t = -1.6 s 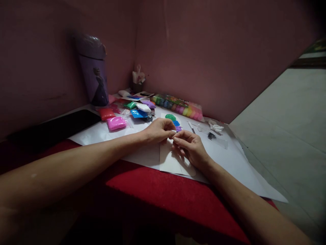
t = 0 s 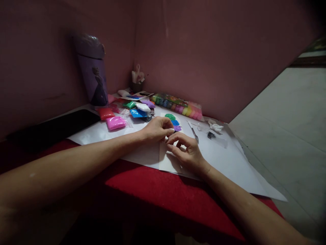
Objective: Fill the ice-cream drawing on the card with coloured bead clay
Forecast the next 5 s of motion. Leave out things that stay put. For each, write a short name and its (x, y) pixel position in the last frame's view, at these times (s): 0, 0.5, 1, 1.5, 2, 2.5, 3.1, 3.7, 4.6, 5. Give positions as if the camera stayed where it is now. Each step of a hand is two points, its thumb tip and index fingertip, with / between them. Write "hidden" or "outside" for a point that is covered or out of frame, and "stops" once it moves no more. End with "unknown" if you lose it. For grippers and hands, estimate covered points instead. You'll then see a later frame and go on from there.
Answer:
left hand: (174, 132)/(173, 132) (173, 132)/(172, 131) (174, 131)/(173, 131) (174, 130)/(173, 130) (172, 130)/(173, 126) (173, 131)/(173, 130) (172, 131)/(173, 131) (172, 130)/(173, 129) (174, 128)/(174, 124) (174, 126)/(173, 127)

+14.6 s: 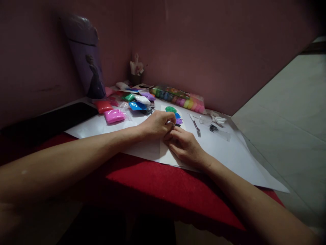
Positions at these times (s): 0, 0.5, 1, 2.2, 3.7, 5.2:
small piece of white clay: hidden hidden (167, 132) (174, 126) (172, 120) (173, 121)
left hand: (169, 124)/(174, 127) (170, 124)/(174, 126) (173, 122)/(175, 124) (178, 126)/(173, 130) (171, 115)/(170, 116) (172, 121)/(172, 123)
right hand: (168, 140)/(165, 143) (168, 140)/(166, 144) (168, 137)/(167, 138) (174, 128)/(174, 129) (176, 124)/(178, 125) (179, 122)/(181, 124)

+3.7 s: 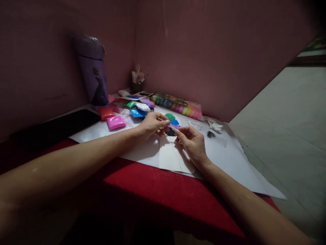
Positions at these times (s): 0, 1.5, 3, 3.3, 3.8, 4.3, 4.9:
left hand: (171, 122)/(170, 123) (172, 127)/(171, 130) (173, 129)/(173, 129) (175, 129)/(177, 128) (179, 131)/(173, 135) (177, 132)/(174, 135) (172, 126)/(172, 128)

